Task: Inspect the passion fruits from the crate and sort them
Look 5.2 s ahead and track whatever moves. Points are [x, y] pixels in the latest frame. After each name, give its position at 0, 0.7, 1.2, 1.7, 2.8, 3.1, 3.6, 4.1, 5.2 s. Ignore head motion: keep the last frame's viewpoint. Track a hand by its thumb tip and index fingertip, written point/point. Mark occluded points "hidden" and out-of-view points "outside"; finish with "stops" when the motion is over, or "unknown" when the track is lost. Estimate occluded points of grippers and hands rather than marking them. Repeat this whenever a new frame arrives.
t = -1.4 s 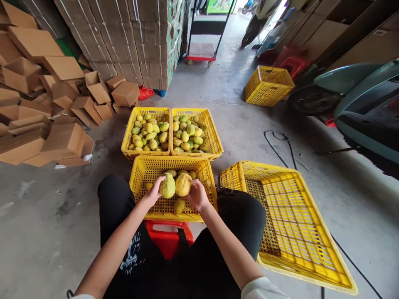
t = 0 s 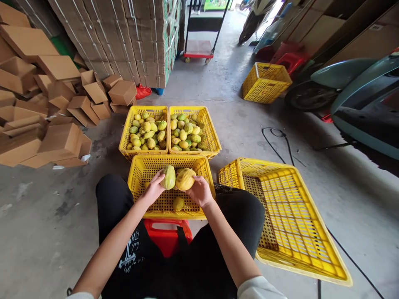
left hand: [166, 175]/[167, 171] [160, 174]/[164, 172] [160, 173]/[164, 173] [164, 174]/[164, 173] [158, 170]/[163, 169] [155, 170]/[161, 166] [155, 170]/[162, 166] [153, 170]/[160, 166] [161, 171]/[162, 165]
right hand: [191, 176]/[185, 172] [188, 180]/[186, 172] [187, 178]/[181, 173] [192, 173]/[184, 171] [193, 172]/[185, 172] [194, 172]/[187, 170] [196, 173]/[186, 170] [197, 171]/[193, 167] [192, 171]/[191, 168]

